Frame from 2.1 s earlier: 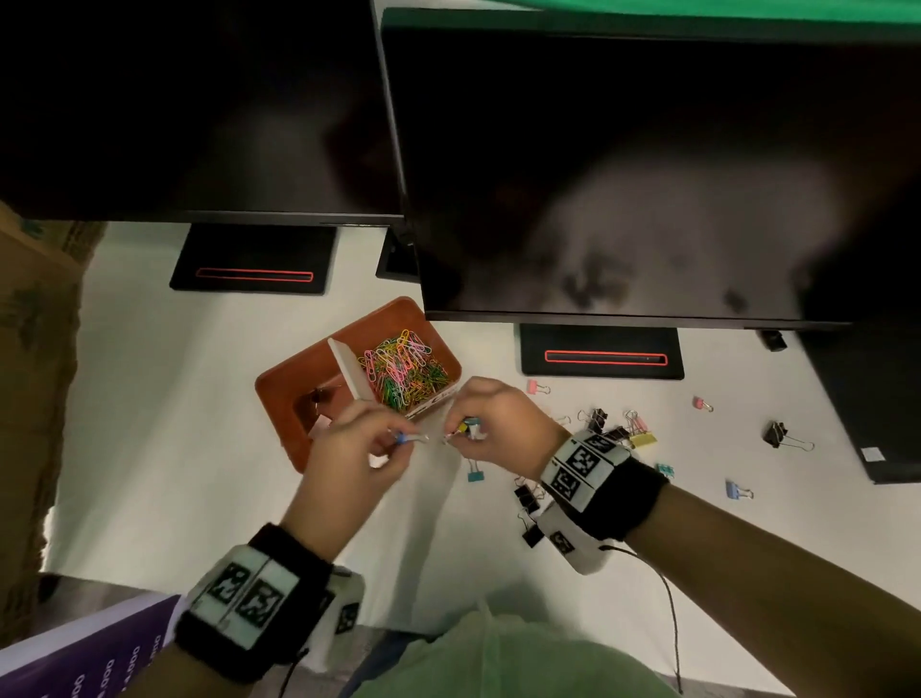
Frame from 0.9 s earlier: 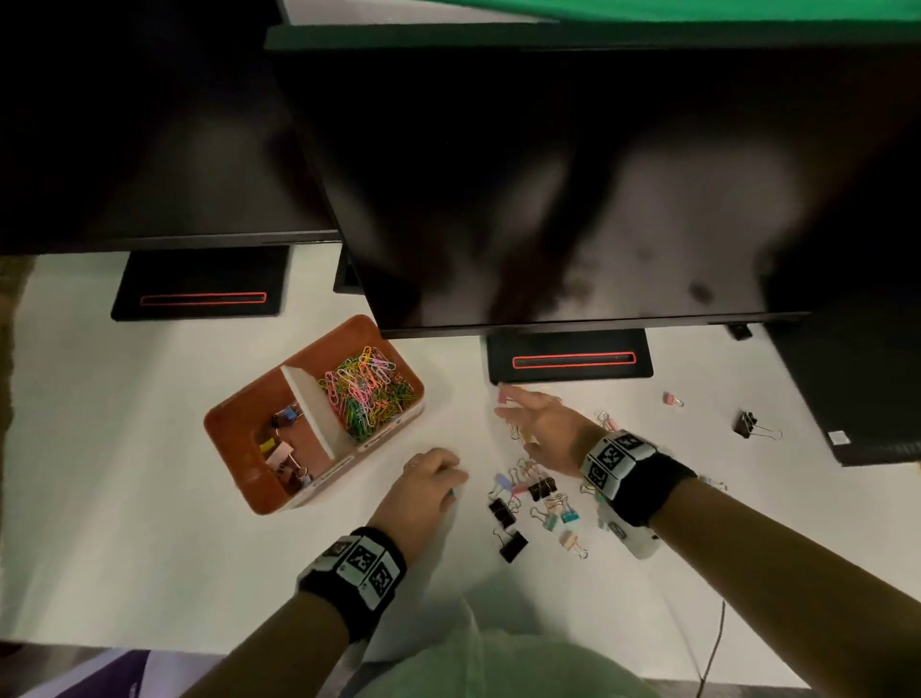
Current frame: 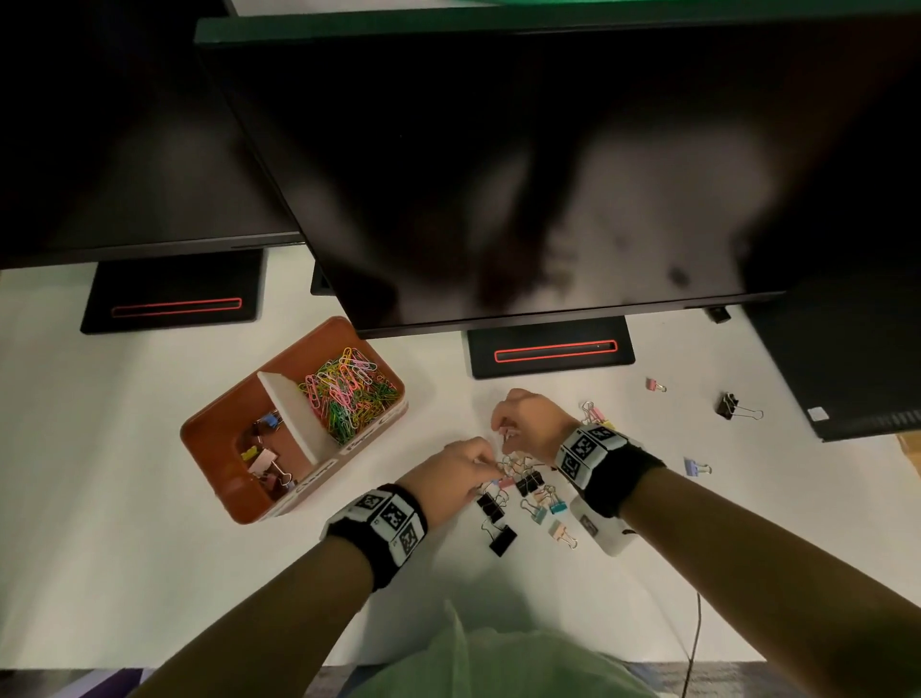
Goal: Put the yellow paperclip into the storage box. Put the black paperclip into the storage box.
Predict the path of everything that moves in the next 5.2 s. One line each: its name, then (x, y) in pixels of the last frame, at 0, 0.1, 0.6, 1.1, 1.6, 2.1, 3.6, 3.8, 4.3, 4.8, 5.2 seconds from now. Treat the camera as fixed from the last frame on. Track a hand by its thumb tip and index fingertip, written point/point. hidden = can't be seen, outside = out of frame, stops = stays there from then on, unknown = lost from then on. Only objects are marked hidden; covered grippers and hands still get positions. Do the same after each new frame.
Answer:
light blue binder clip: (489, 488) (489, 486) (458, 482) (443, 485) (250, 457) hidden (267, 424) (267, 424) (267, 424) hidden hidden
small yellow binder clip: hidden (511, 466) (511, 466) (508, 461) (379, 428) hidden hidden hidden hidden hidden hidden
black binder clip: (502, 540) (502, 540) (502, 540) (502, 540) (502, 540) (502, 540) (434, 522) (423, 529) (411, 533) (314, 469) (276, 474)
black binder clip: (491, 507) (491, 507) (491, 507) (491, 507) (491, 507) (491, 507) (486, 483) (481, 481) (481, 480) (349, 474) hidden
left hand: (480, 481)/(503, 470) (479, 482)/(497, 470) (453, 481)/(461, 480) (439, 490)/(453, 482) (255, 467)/(246, 451) (340, 488)/(346, 466) (427, 512)/(436, 508) (415, 519)/(424, 516) (399, 525)/(410, 522) (284, 471)/(291, 459) (224, 441)/(237, 418)
right hand: (508, 447)/(495, 427) (508, 446)/(499, 430) (513, 452)/(498, 436) (509, 466)/(498, 455) (380, 432)/(371, 429) (412, 438)/(405, 415) (488, 493)/(462, 468) (485, 490)/(468, 472) (479, 489)/(469, 477) (340, 492)/(331, 468) (282, 479)/(269, 425)

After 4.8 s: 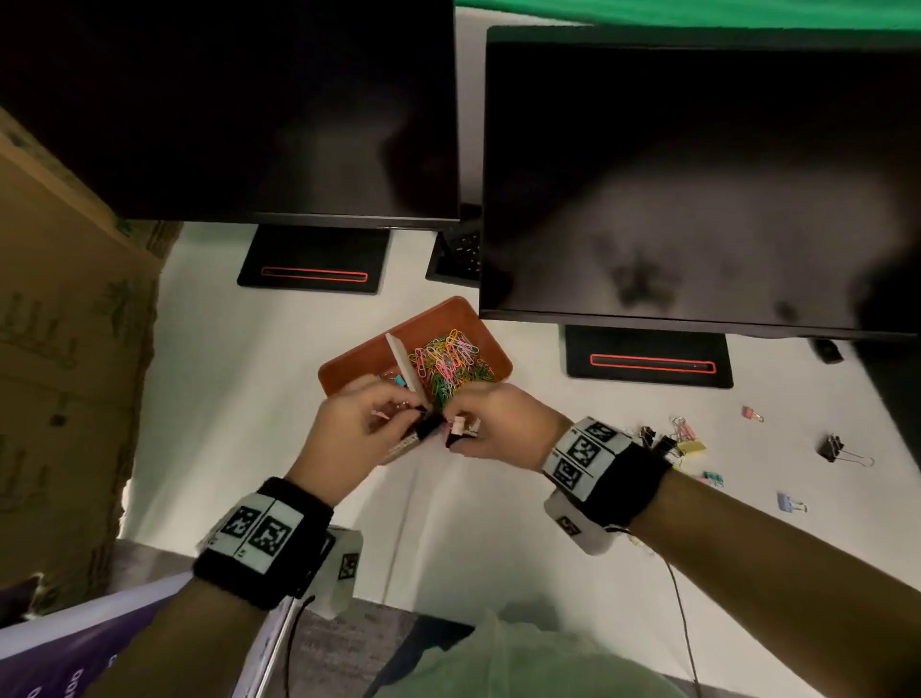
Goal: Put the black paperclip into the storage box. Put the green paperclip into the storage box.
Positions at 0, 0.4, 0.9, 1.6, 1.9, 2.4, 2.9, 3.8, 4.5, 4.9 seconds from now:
black binder clip: (427, 423) (389, 424) (389, 424) hidden hidden hidden hidden hidden hidden hidden
black binder clip: (648, 436) (648, 436) (648, 436) (621, 447) (607, 440) (398, 390) hidden hidden hidden hidden
black and yellow binder clips: (666, 445) (666, 445) (666, 445) (664, 462) (667, 456) (465, 398) hidden hidden hidden hidden
bunch of green and teal binder clips: hidden hidden hidden (631, 486) (631, 486) hidden hidden (620, 494) (593, 478) (583, 475)
light teal binder clip: hidden hidden (681, 523) (681, 523) (681, 523) (681, 523) (681, 523) (681, 523) (667, 508) (669, 502)
left hand: (412, 415)/(421, 404) (362, 381)/(373, 365) (620, 481)/(639, 438) (624, 459)/(635, 446) (615, 452)/(623, 437) (402, 394)/(406, 383) (434, 381)/(450, 370) (626, 512)/(639, 484) (605, 487)/(603, 480) (592, 479)/(593, 480)
right hand: (452, 445)/(445, 424) (408, 422)/(401, 375) (669, 458)/(671, 404) (667, 471)/(657, 457) (667, 463)/(658, 448) (465, 411)/(459, 389) (500, 395)/(492, 372) (675, 468)/(669, 460) (673, 520)/(657, 488) (667, 505)/(659, 499)

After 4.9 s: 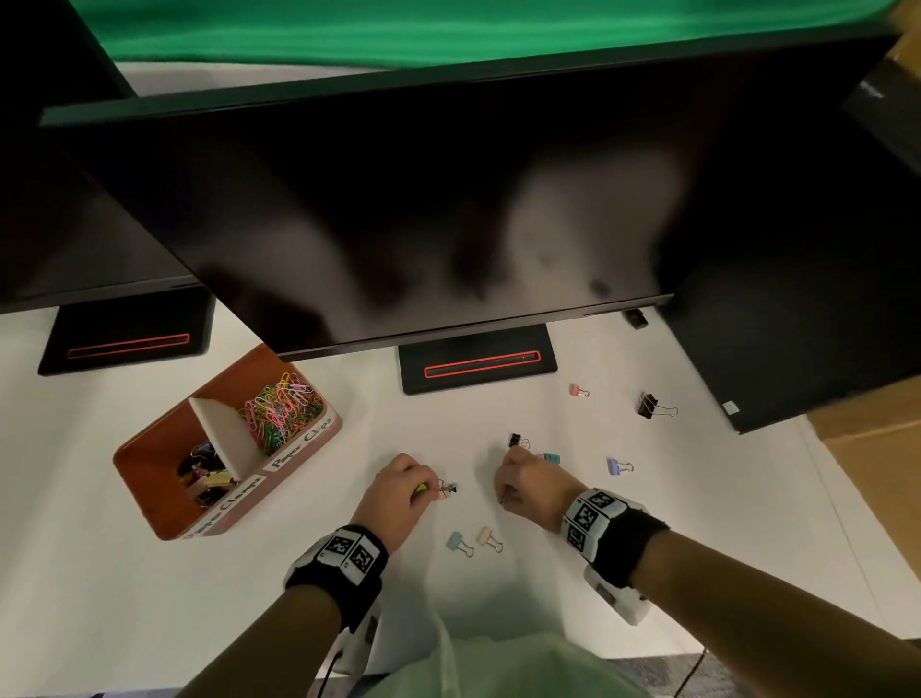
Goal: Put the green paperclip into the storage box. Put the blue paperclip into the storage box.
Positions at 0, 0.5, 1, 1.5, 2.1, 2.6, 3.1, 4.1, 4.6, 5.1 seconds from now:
bunch of green and teal binder clips: (435, 488) (422, 490) (216, 456) (206, 463) (195, 471) (195, 471) (195, 471) (195, 471) (195, 471) hidden
light teal binder clip: (509, 495) (498, 493) (274, 469) hidden hidden hidden hidden hidden hidden hidden
small black binder clip: (515, 440) (515, 440) (515, 440) (515, 440) (515, 440) (516, 442) (518, 426) (571, 452) (574, 441) (250, 447)
pink binder clip: hidden hidden (532, 463) (532, 463) (532, 463) hidden hidden (536, 465) (514, 464) (204, 479)
left hand: (435, 491)/(436, 493) (410, 484)/(412, 488) (188, 457)/(189, 463) (227, 465)/(241, 444) (441, 517)/(445, 508) (456, 527)/(467, 506) (460, 533)/(456, 525) (538, 471)/(545, 454) (511, 462)/(514, 460) (223, 481)/(217, 478)
right hand: (506, 499)/(501, 494) (491, 500)/(487, 498) (263, 485)/(259, 478) (337, 468)/(329, 457) (493, 536)/(489, 537) (520, 450)/(499, 418) (517, 443)/(500, 420) (559, 474)/(544, 453) (559, 458)/(548, 447) (274, 458)/(265, 444)

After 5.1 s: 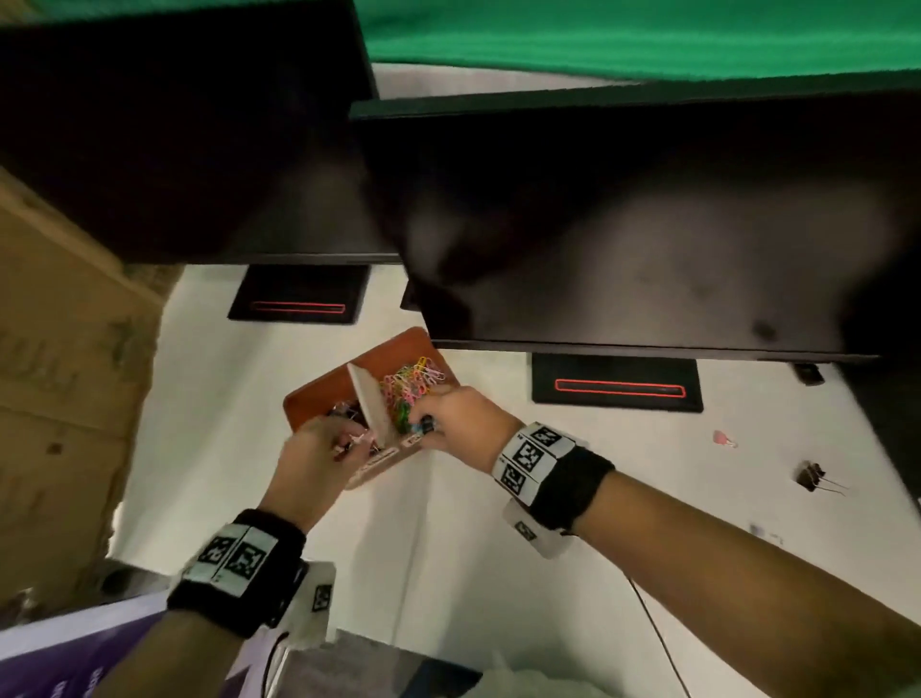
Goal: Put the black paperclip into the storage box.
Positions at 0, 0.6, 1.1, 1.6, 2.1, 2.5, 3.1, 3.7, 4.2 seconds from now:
yellow binder clip: (685, 551) (685, 551) (685, 551) (684, 542) (715, 461) (722, 447) (685, 461) (599, 487) (324, 430)
lavender blue binder clip: (759, 533) (759, 533) (767, 535) (775, 537) (774, 529) (769, 530) (818, 473) hidden hidden
small pink binder clip: (722, 438) (722, 438) (722, 438) (722, 438) (720, 438) (706, 444) (669, 459) (578, 480) hidden
large black binder clip: (812, 475) (812, 475) (812, 475) (812, 475) (812, 475) (812, 475) (812, 471) (669, 475) (346, 411)
left hand: (370, 445)/(366, 442) (404, 402)/(418, 411) (704, 560)/(719, 534) (687, 552)/(693, 550) (724, 476)/(743, 440) (723, 455)/(726, 446) (691, 473)/(690, 466) (605, 505)/(608, 492) (336, 409)/(320, 434)
right hand: (419, 436)/(410, 420) (450, 450)/(447, 431) (758, 603)/(747, 571) (763, 583)/(729, 556) (767, 534)/(748, 493) (760, 539)/(753, 530) (824, 486)/(798, 448) (672, 491)/(659, 473) (337, 421)/(334, 402)

